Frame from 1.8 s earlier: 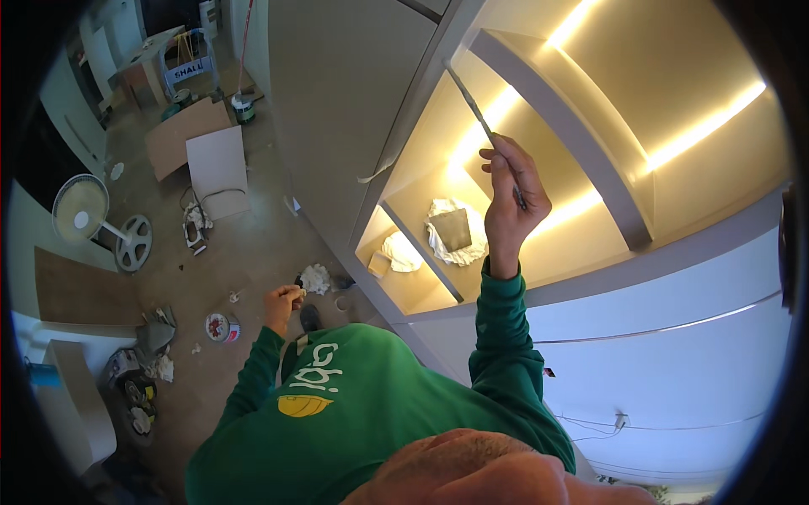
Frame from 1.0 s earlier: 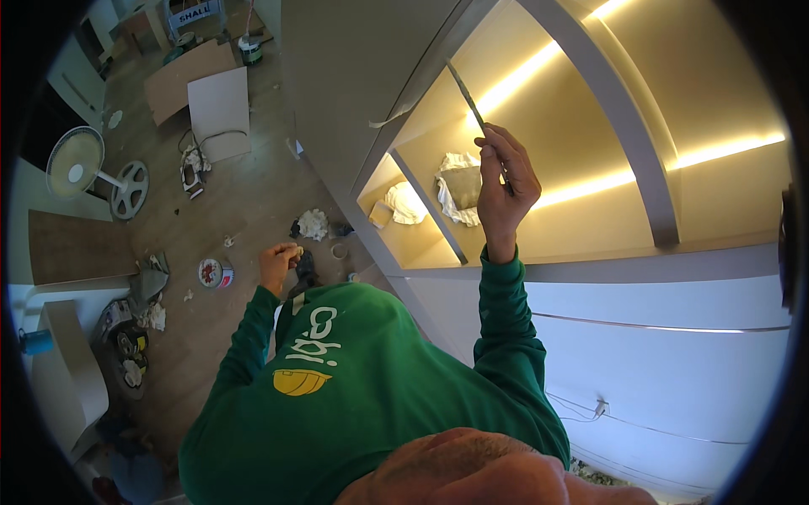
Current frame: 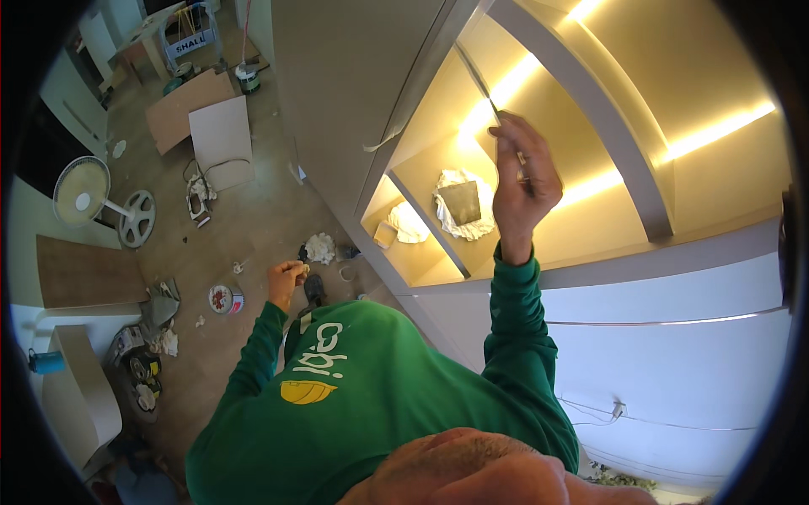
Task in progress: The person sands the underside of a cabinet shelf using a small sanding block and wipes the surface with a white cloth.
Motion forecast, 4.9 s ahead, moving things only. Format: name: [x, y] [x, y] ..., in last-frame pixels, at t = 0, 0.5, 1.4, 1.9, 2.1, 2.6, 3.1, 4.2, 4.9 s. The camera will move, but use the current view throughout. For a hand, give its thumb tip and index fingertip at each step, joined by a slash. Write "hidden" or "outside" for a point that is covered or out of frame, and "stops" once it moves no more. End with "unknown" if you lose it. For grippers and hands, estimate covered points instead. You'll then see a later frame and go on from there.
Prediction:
thin paintbrush: [494, 109] [534, 68] [572, 18] outside outside outside [565, 1] [421, 249] [402, 248]
small whitish sanding pad: [305, 269] [305, 260] [310, 243] [313, 247] [310, 251] [309, 246] [307, 253] [293, 303] [272, 322]
left hand: [301, 265]/[303, 264] [301, 258]/[302, 257] [309, 242]/[310, 239] [310, 245]/[310, 244] [309, 248]/[310, 246] [308, 245]/[308, 244] [305, 248]/[306, 248] [292, 298]/[292, 296] [272, 321]/[271, 320]
right hand: [504, 139]/[502, 125] [544, 91]/[544, 77] [590, 44]/[593, 25] outside outside [588, 14]/outside [587, 15]/outside [433, 276]/[430, 266] [406, 259]/[408, 255]

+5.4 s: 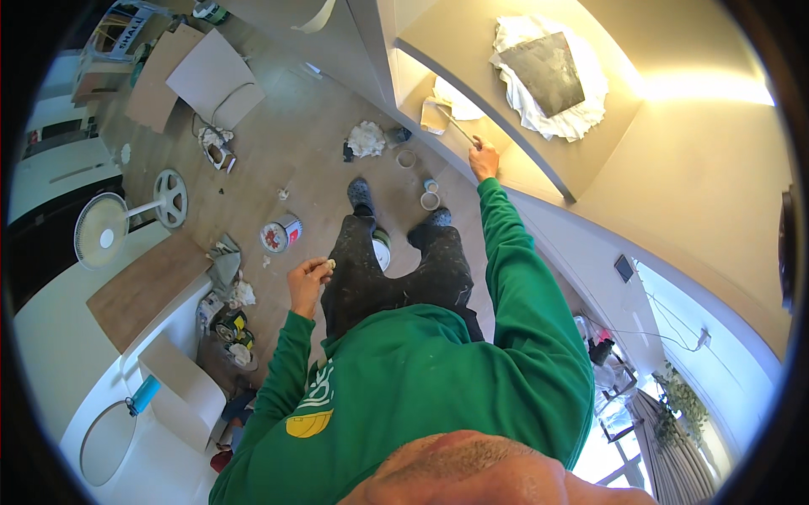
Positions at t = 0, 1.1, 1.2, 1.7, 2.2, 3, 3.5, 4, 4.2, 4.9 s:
small whitish sanding pad: [330, 264] [359, 230] [370, 200] outside hidden hidden hidden hidden hidden hidden
left hand: [326, 264]/[326, 260] [349, 234]/[352, 225] [356, 211]/[361, 200] [287, 151]/[315, 135] [292, 240]/[293, 249] [287, 236]/[288, 241] [289, 248]/[291, 253] [290, 245]/[292, 250] stops
right hand: [472, 146]/[474, 134] [433, 183]/[435, 171] [397, 204]/[394, 185] outside unknown

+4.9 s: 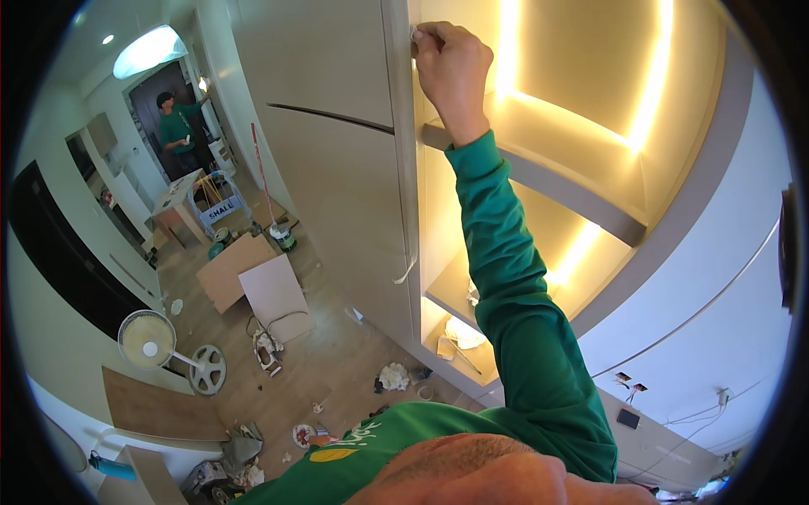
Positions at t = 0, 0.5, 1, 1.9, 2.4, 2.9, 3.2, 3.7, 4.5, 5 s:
small whitish sanding pad: [415, 34] outside outside [430, 307] [414, 90] hidden hidden hidden hidden [422, 342]
left hand: [334, 430]/[335, 434] [334, 419]/[336, 423] [333, 416]/[336, 420] [415, 304]/[428, 303] [400, 98]/[407, 88] [379, 109]/[409, 102] [372, 95]/[401, 86] [372, 123]/[403, 112] [383, 213]/[401, 203] [415, 341]/[418, 337]
right hand: [423, 42]/[420, 41] outside outside [434, 314]/[435, 302] [436, 353]/[440, 341] [451, 349]/[453, 340] [448, 356]/[450, 347] [450, 358]/[451, 351] [451, 365]/[453, 359] [430, 353]/[432, 339]

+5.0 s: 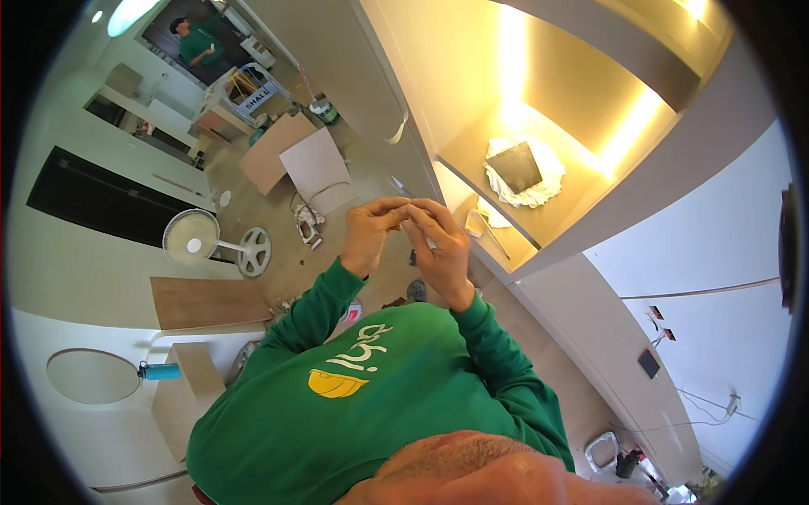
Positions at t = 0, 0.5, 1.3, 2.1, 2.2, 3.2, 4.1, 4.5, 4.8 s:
small whitish sanding pad: [407, 211] [392, 188] [396, 54] [375, 8] [373, 3] [402, 54] [450, 209] [352, 68] hidden
left hand: [403, 209]/[408, 205] [368, 201]/[385, 198] [331, 351]/[331, 355] [334, 343]/[332, 347] [335, 343]/[332, 347] [339, 336]/[341, 337] [439, 208]/[454, 207] [343, 75]/[346, 63] unknown
right hand: [411, 224]/[413, 207] [402, 189]/[400, 179] [403, 57]/[403, 51] [385, 22]/[380, 13] [382, 14]/[375, 5] [410, 63]/[403, 52] [456, 221]/[453, 212] [477, 214]/[474, 182] [482, 187]/[479, 162]

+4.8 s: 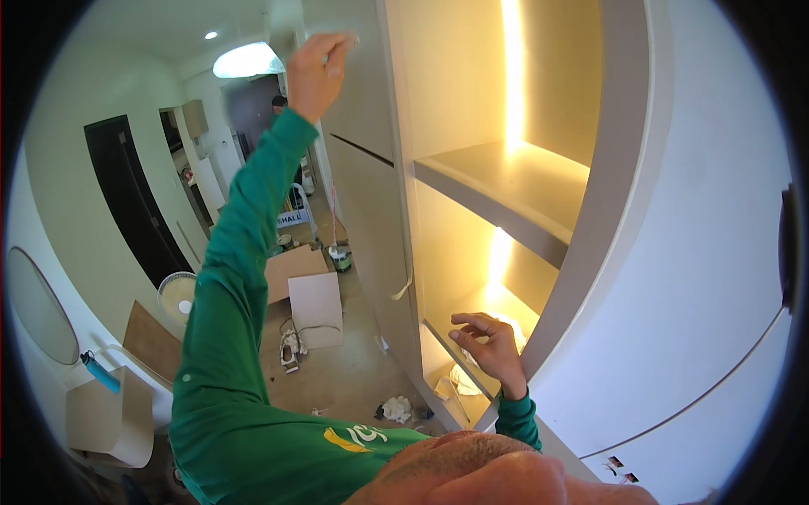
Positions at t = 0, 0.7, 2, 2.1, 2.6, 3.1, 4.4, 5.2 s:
small whitish sanding pad: [354, 39] hidden [397, 365] [393, 364] [405, 428] hidden hidden hidden
white cloth: [509, 333] [509, 333] [509, 333] [509, 333] [509, 333] [509, 333] [509, 333] [398, 371]
left hand: [348, 42]/[350, 34] outside [392, 367]/[401, 369] [384, 370]/[392, 374] [413, 372]/[418, 370] [494, 336]/[493, 325] [476, 348]/[479, 339] [403, 353]/[418, 354]
right hand: [451, 335]/[454, 320] [452, 334]/[457, 317] [390, 378]/[397, 360] [385, 379]/[392, 363] [406, 427]/[406, 426] [422, 462]/[422, 461] [419, 466]/[420, 463] [417, 369]/[417, 359]

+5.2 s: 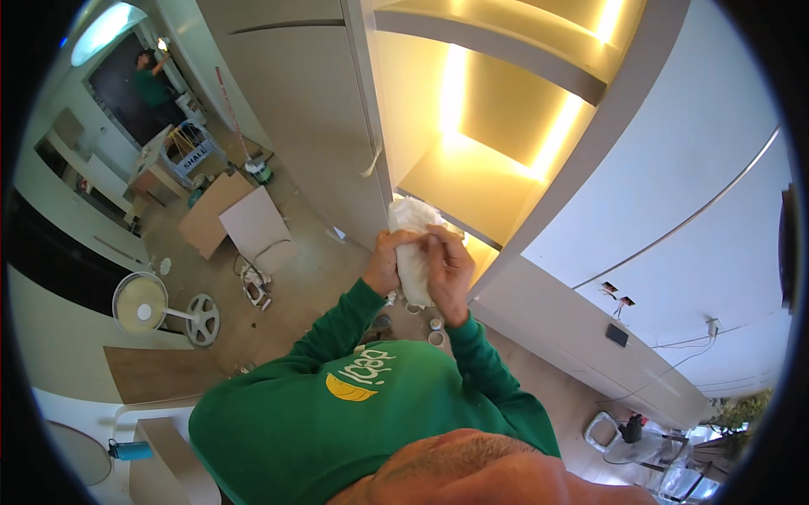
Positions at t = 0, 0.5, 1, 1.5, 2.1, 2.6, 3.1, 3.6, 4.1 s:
white cloth: [413, 250] [297, 10] [301, 56] [330, 129] [378, 84] [484, 41] [532, 40] [523, 33] [524, 34]
left hand: [411, 229]/[423, 225] [303, 21]/[302, 2] [346, 71]/[358, 53] [371, 147]/[375, 133] [386, 82]/[403, 38] [501, 33]/[521, 26] [597, 68]/[603, 76] [590, 57]/[596, 69] [595, 70]/[599, 73]
right hand: [433, 240]/[429, 229] [511, 165]/[503, 151] [506, 169]/[500, 154] [503, 171]/[500, 156] [511, 176]/[505, 157] [512, 170]/[510, 155] stops

